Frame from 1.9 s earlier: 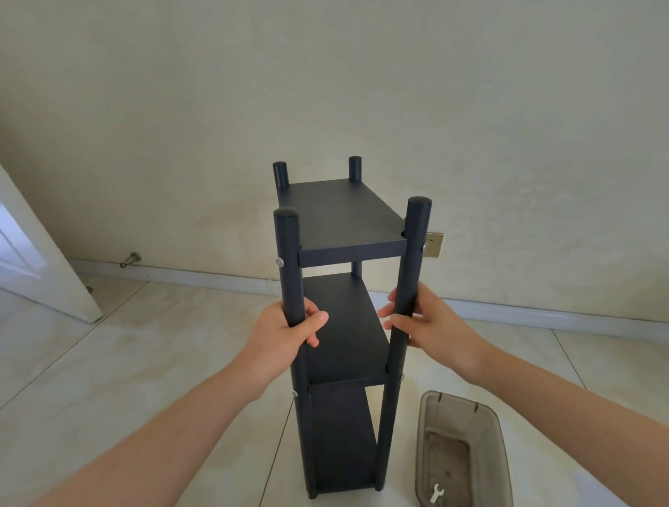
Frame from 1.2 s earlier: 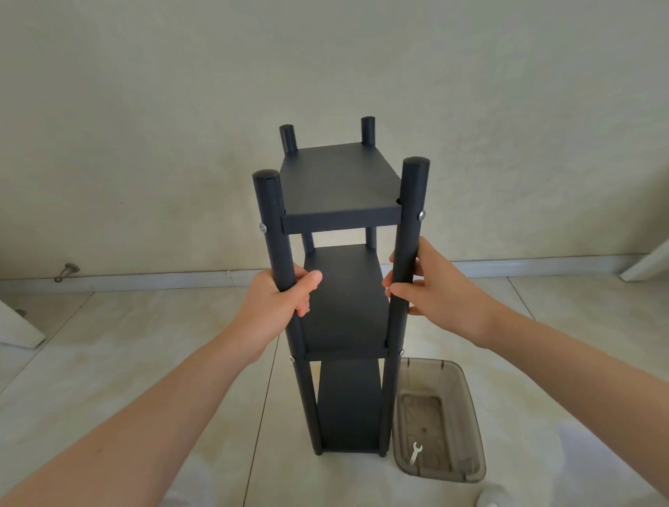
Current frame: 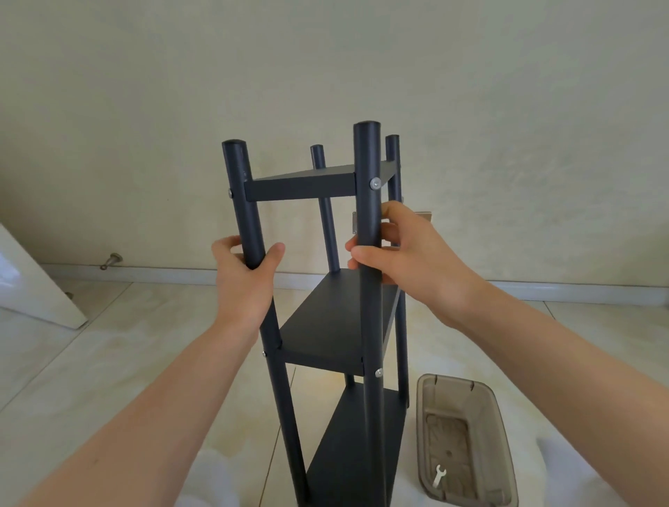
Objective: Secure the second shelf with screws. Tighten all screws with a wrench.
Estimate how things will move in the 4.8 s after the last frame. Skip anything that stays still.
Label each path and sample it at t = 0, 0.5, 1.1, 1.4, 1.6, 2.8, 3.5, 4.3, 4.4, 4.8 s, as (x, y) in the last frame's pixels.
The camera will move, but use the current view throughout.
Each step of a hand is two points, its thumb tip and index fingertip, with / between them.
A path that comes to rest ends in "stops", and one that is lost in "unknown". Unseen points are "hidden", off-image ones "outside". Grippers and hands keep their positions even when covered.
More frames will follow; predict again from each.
black three-tier shelf rack: (334, 322) (331, 324) (331, 325) (344, 326) (349, 324) (363, 326) (367, 318) (369, 320) (369, 319) (347, 312)
small silver wrench: (439, 476) (439, 476) (439, 476) (439, 476) (439, 476) (439, 476) (439, 448) (439, 422) (440, 405) (427, 386)
left hand: (278, 240)/(247, 237) (388, 305)/(378, 285) (375, 288)/(371, 280) (379, 293)/(376, 281) (386, 293)/(381, 286) (388, 292)/(383, 285) (381, 295)/(377, 292) (387, 297)/(380, 295) (387, 297)/(379, 292) (356, 277)/(355, 276)
right hand: (351, 243)/(356, 218) (341, 231)/(346, 215) (371, 208)/(352, 225) (424, 305)/(419, 322) (449, 404)/(452, 416) outside outside/(433, 505) (437, 489)/(433, 495) (429, 458)/(430, 473) (432, 426)/(431, 429)

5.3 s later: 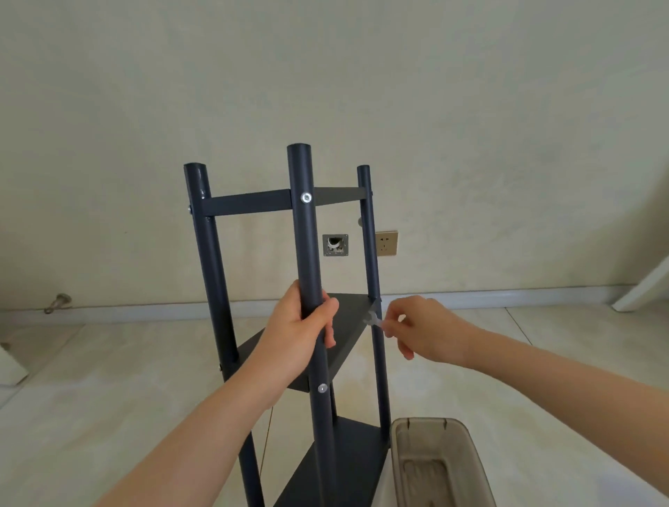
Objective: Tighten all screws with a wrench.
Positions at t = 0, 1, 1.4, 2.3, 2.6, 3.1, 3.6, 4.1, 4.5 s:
black three-tier shelf rack: (317, 343) (363, 358) (380, 364) (388, 357) (389, 356) (378, 356) (374, 353) stops
small silver wrench: (376, 321) (401, 274) (382, 250) (356, 225) (351, 224) (341, 222) (337, 220) (339, 227) (342, 222)
left hand: (334, 298)/(331, 299) (365, 312)/(353, 329) (380, 309)/(370, 330) (357, 286)/(351, 329) (356, 287)/(352, 332) (348, 285)/(343, 329) (347, 281)/(340, 323) (340, 282)/(336, 321) (342, 282)/(338, 322)
right hand: (382, 319)/(388, 337) (405, 289)/(386, 290) (389, 268)/(374, 277) (358, 235)/(350, 248) (353, 236)/(347, 247) (346, 231)/(339, 253) (338, 225)/(337, 251) (340, 242)/(336, 264) (343, 229)/(339, 252)

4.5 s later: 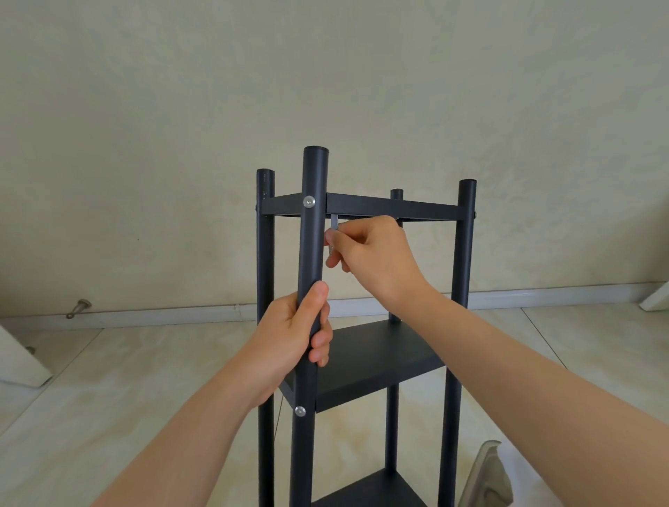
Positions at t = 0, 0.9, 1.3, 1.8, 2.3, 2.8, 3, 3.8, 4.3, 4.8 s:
black three-tier shelf rack: (361, 359) (352, 363) (351, 360) (352, 361) (350, 366) (351, 365) (352, 362) (348, 359) (324, 359) (319, 365)
small silver wrench: (334, 224) (326, 228) (322, 229) (317, 227) (328, 242) (337, 255) (376, 263) (441, 275) (419, 271) (414, 256)
left hand: (327, 285)/(327, 325) (317, 289)/(318, 331) (314, 289)/(313, 330) (316, 289)/(316, 333) (319, 293)/(316, 338) (313, 293)/(308, 335) (319, 294)/(295, 341) (294, 303)/(284, 311) (246, 301)/(237, 304) (234, 309)/(223, 309)
right hand: (331, 230)/(325, 254) (319, 247)/(322, 274) (321, 242)/(318, 265) (318, 235)/(311, 264) (318, 231)/(316, 256) (340, 262)/(337, 279) (376, 272)/(375, 293) (427, 293)/(429, 299) (407, 287)/(405, 297) (399, 274)/(393, 282)

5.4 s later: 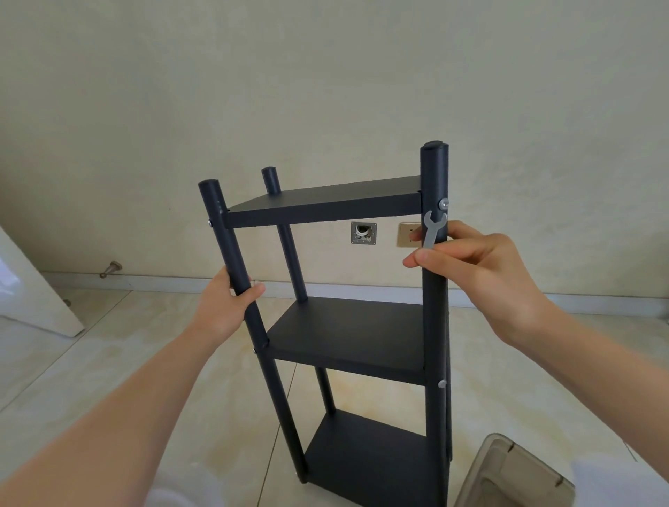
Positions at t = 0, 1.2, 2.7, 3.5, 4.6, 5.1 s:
black three-tier shelf rack: (350, 337) (345, 336) (414, 386) (410, 388) (410, 393) (418, 396)
small silver wrench: (432, 232) (355, 222) (409, 223) (386, 222) (397, 221) (389, 223)
left hand: (264, 281)/(250, 279) (378, 286)/(377, 302) (396, 279)/(390, 323) (387, 282)/(384, 326) (388, 284)/(386, 327) (393, 288)/(387, 330)
right hand: (414, 255)/(405, 258) (344, 241)/(330, 242) (405, 230)/(392, 252) (383, 228)/(377, 263) (397, 229)/(398, 257) (386, 233)/(391, 269)

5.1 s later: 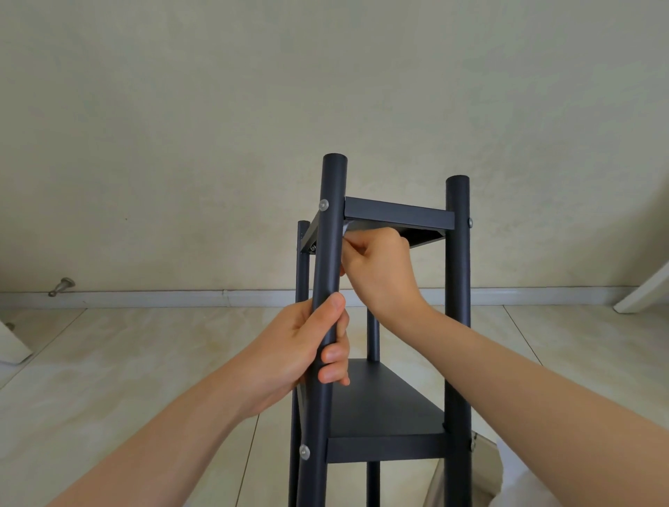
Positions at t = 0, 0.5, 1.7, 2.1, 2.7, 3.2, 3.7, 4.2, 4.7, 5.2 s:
black three-tier shelf rack: (374, 402) (371, 403) (376, 405) (370, 406) (370, 406) (371, 407) (370, 408) (357, 402) (358, 397) (367, 369)
small silver wrench: (345, 229) (348, 235) hidden (348, 235) (353, 230) (343, 231) (348, 239) (354, 248) (422, 235) (425, 216)
left hand: (347, 295)/(344, 337) (344, 295)/(342, 337) (350, 294)/(346, 339) (342, 297)/(341, 340) (342, 296)/(339, 338) (342, 296)/(338, 338) (339, 300)/(335, 343) (341, 303)/(326, 325) (338, 297)/(325, 321) (333, 286)/(321, 314)
right hand: (344, 238)/(348, 275) (345, 246)/(358, 273) (342, 233)/(355, 263) (346, 241)/(358, 271) (357, 238)/(364, 265) (343, 239)/(340, 275) (335, 235)/(345, 266) (358, 260)/(372, 286) (412, 251)/(400, 264) (417, 236)/(404, 247)

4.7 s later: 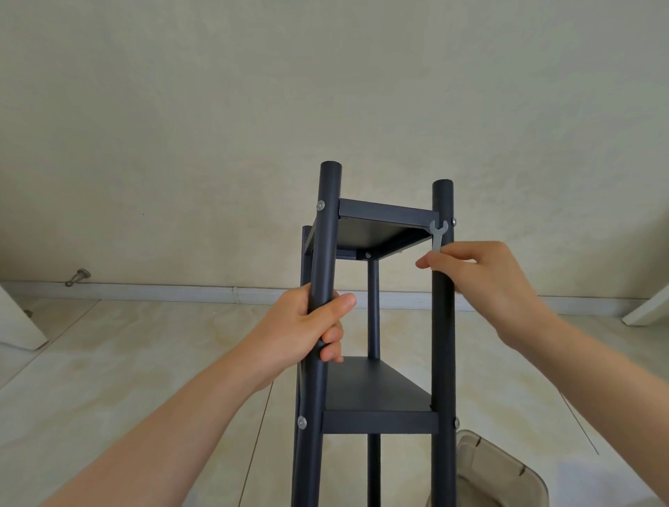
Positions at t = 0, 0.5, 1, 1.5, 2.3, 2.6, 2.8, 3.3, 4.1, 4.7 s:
black three-tier shelf rack: (371, 390) (380, 364) (366, 349) (357, 351) (343, 349) (351, 358) (362, 366) (357, 359) (345, 353) (341, 351)
small silver wrench: (437, 238) (441, 220) (427, 220) (380, 226) (350, 222) (349, 228) (354, 232) (352, 244) (321, 224) (315, 219)
left hand: (355, 294)/(342, 316) (351, 283)/(337, 310) (324, 273)/(316, 287) (296, 285)/(269, 253) (356, 282)/(362, 299) (355, 290)/(356, 314) (356, 292)/(358, 317) (328, 285)/(337, 321) (310, 277)/(311, 314) (308, 273)/(307, 312)
right hand: (426, 253)/(415, 265) (433, 238)/(420, 249) (414, 239)/(403, 251) (372, 250)/(354, 252) (342, 246)/(326, 249) (342, 251)/(325, 254) (348, 256)/(327, 258) (344, 265)/(332, 275) (320, 237)/(315, 260) (314, 228)/(309, 259)

